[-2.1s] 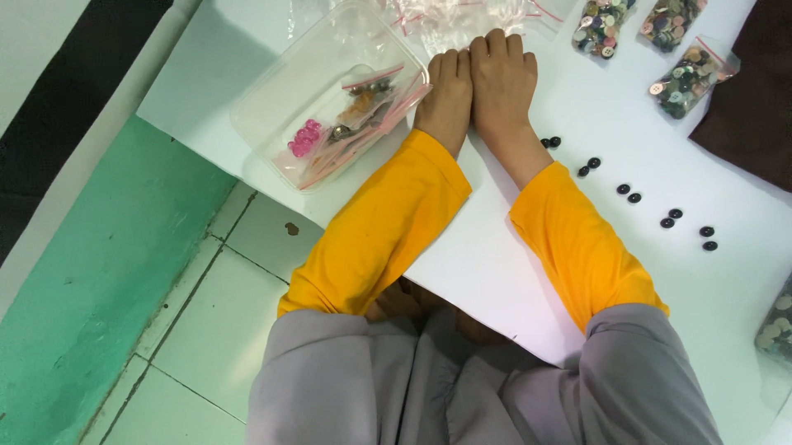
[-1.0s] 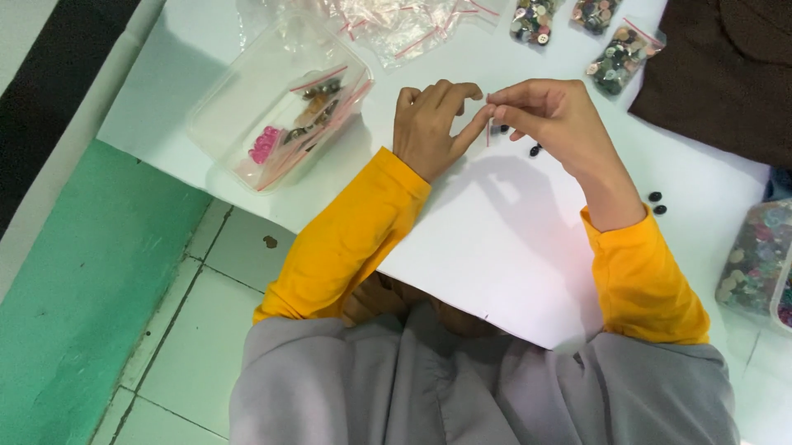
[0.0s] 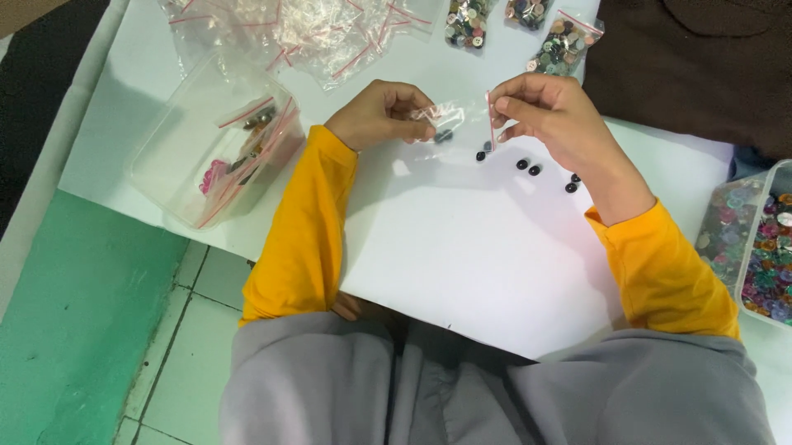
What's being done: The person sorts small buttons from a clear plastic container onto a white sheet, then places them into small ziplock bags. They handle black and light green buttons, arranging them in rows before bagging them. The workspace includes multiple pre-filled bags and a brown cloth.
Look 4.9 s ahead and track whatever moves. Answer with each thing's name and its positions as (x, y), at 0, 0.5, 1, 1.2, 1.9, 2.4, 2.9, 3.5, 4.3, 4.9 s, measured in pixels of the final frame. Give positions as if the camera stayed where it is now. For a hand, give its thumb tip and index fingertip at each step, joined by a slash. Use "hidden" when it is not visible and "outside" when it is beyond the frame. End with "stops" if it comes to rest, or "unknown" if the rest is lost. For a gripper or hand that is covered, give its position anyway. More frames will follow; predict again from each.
small clear ziplock bag with red seal: (455, 126) (494, 73) (480, 113) (499, 127) (473, 133) (467, 123) (450, 115) (461, 129) (456, 138) (419, 115)
left hand: (434, 135)/(432, 122) (463, 103)/(452, 98) (472, 134)/(467, 118) (473, 162)/(473, 143) (498, 153)/(489, 90) (490, 144)/(476, 78) (479, 135)/(460, 73) (478, 151)/(480, 85) (444, 113)/(490, 125) (405, 72)/(463, 80)
right hand: (497, 105)/(491, 104) (530, 85)/(539, 71) (492, 148)/(493, 157) (541, 99)/(520, 93) (494, 127)/(502, 134) (486, 124)/(501, 132) (506, 114)/(524, 127) (488, 121)/(494, 137) (476, 117)/(475, 126) (448, 145)/(449, 147)

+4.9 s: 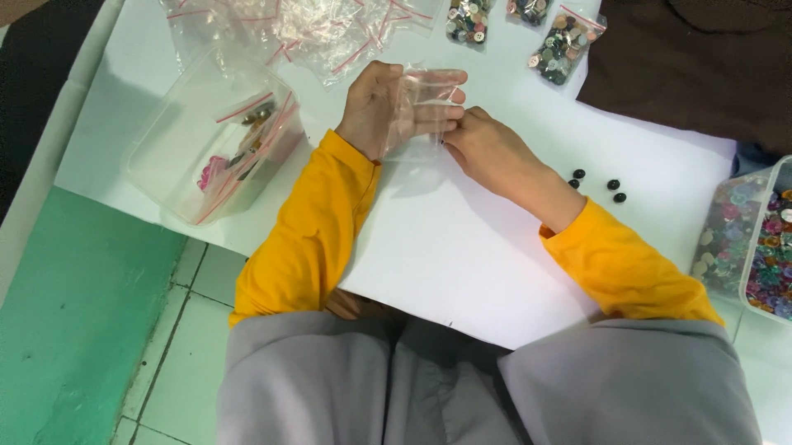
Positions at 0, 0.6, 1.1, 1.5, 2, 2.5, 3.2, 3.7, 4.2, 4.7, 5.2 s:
small clear ziplock bag with red seal: (418, 114) (430, 132) (425, 112) (432, 104) (492, 162) (471, 126) (484, 156) (471, 134) (496, 156) (539, 175) (509, 153)
pair of black buttons: hidden (463, 89) (427, 151) (426, 143) (479, 191) hidden hidden hidden hidden hidden hidden
pair of black buttons: (484, 150) (484, 150) (484, 150) (483, 155) (534, 121) hidden hidden hidden hidden hidden hidden
pair of black buttons: (529, 166) (529, 166) (529, 166) (529, 166) (529, 166) (529, 166) (514, 127) hidden hidden hidden hidden
pair of black buttons: (577, 179) (577, 179) (577, 179) (577, 179) (577, 179) (577, 179) (577, 179) (577, 179) (572, 162) (588, 153) hidden
left hand: (404, 70)/(463, 79) (433, 90)/(471, 120) (409, 64)/(470, 77) (414, 55)/(463, 70) (499, 121)/(533, 146) (461, 80)/(508, 95) (482, 123)/(523, 138) (457, 93)/(506, 105) (481, 114)/(531, 130) (542, 146)/(578, 157) (492, 115)/(542, 125)
right hand: (447, 145)/(448, 146) (464, 99)/(454, 83) (491, 116)/(484, 97) (486, 158)/(475, 154) (526, 128)/(519, 112) (533, 171)/(519, 155) (511, 132)/(502, 122) (561, 144)/(554, 109) (572, 173)/(569, 164) (594, 165)/(586, 139) (617, 203)/(614, 189)

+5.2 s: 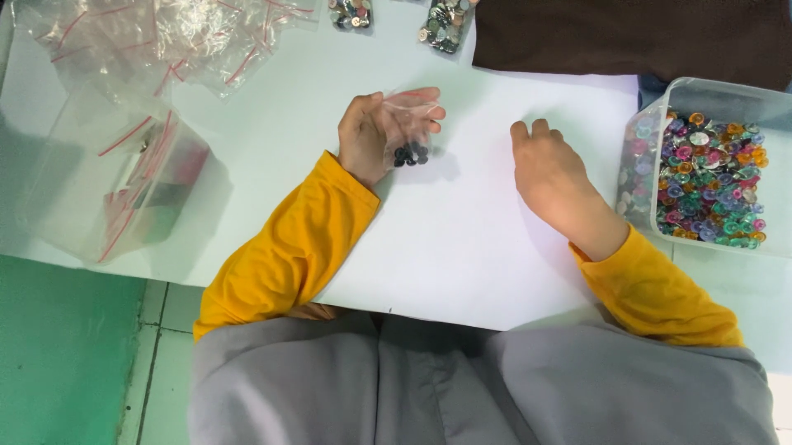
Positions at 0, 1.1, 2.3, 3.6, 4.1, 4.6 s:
small clear ziplock bag with red seal: (408, 130) (413, 143) (451, 83) (449, 93) (444, 93) (457, 94)
left hand: (378, 96)/(435, 96) (390, 99)/(443, 114) (435, 132)/(414, 133) (449, 144)/(435, 147) (444, 142)/(442, 153) (451, 147)/(438, 131)
right hand: (533, 159)/(529, 146) (430, 113)/(433, 109) (462, 106)/(466, 103) (445, 119)/(447, 115) (442, 117)/(440, 115) (448, 118)/(442, 101)

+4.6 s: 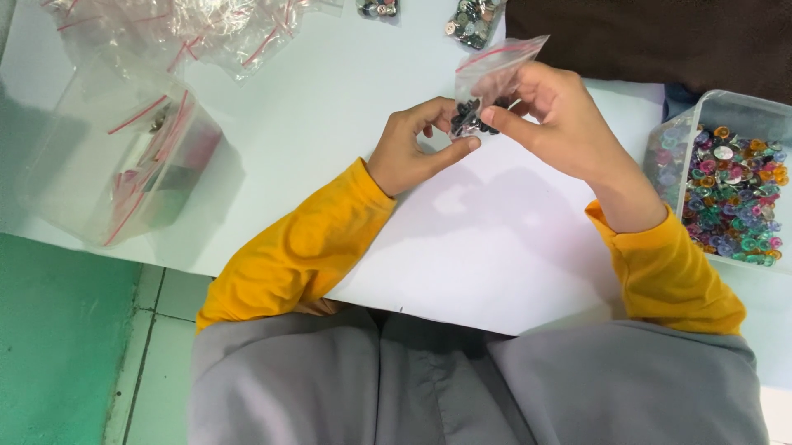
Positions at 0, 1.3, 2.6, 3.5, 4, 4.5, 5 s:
small clear ziplock bag with red seal: (489, 89) (480, 76) (496, 91) (475, 94) (490, 69) (486, 92) (478, 56)
left hand: (477, 144)/(463, 126) (470, 135)/(455, 143) (465, 123)/(468, 111) (460, 126)/(438, 127) (455, 112)/(451, 117) (452, 110)/(454, 101) (450, 101)/(437, 109)
right hand: (479, 113)/(474, 96) (474, 116)/(480, 91) (485, 115)/(473, 81) (467, 119)/(470, 91) (463, 135)/(466, 96) (465, 121)/(461, 92) (468, 111)/(466, 97)

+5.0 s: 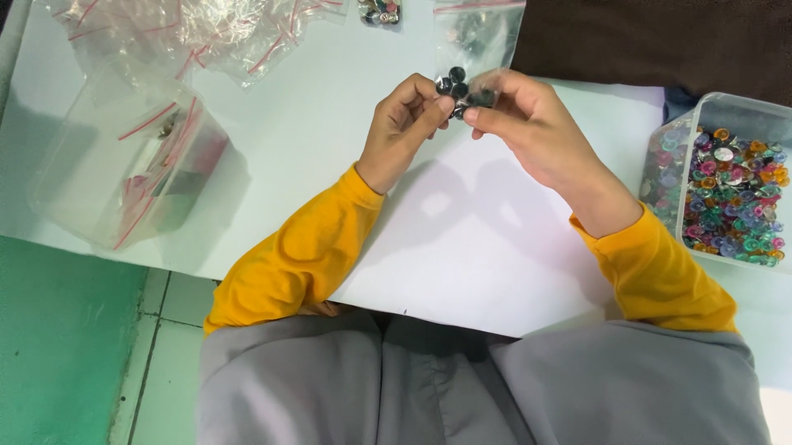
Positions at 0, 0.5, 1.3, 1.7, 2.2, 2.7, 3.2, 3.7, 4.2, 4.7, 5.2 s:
small clear ziplock bag with red seal: (474, 59) (477, 58) (498, 65) (494, 81) (495, 81) (473, 77) (466, 77) (468, 78) (468, 118) (468, 159) (461, 153)
left hand: (447, 104)/(435, 112) (441, 98)/(437, 102) (453, 106)/(455, 96) (453, 109)/(456, 101) (458, 108)/(458, 107) (453, 107)/(451, 107) (453, 109)/(431, 120) (449, 112)/(431, 114) (448, 134)/(454, 129) (458, 170)/(459, 157) (456, 123)/(448, 125)
right hand: (465, 113)/(462, 99) (467, 112)/(463, 97) (466, 100)/(466, 87) (470, 93)/(472, 95) (470, 97)/(481, 92) (471, 114)/(473, 85) (460, 128)/(463, 107) (475, 115)/(477, 106) (479, 129)/(482, 116) (487, 144)/(487, 132) (487, 124)/(490, 126)

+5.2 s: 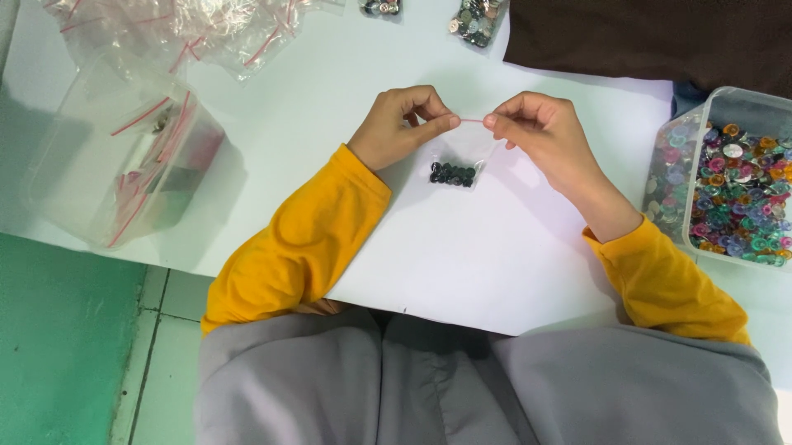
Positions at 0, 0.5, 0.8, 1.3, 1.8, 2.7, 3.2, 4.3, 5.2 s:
small clear ziplock bag with red seal: (460, 151) (459, 150) (456, 146) (454, 151) (448, 148) (446, 144) (446, 140) (455, 100) (92, 160)
left hand: (456, 120)/(448, 122) (451, 120)/(442, 124) (454, 117)/(451, 113) (461, 120)/(449, 128) (458, 118)/(454, 110) (452, 117)/(435, 121) (444, 115)/(422, 119) (442, 124)/(432, 126) (61, 186)/(59, 183)
right hand: (488, 121)/(491, 124) (485, 118)/(491, 123) (476, 121)/(480, 126) (466, 123)/(474, 127) (461, 123)/(468, 128) (468, 118)/(475, 124) (470, 119)/(470, 110) (461, 136)/(454, 123) (104, 134)/(102, 130)

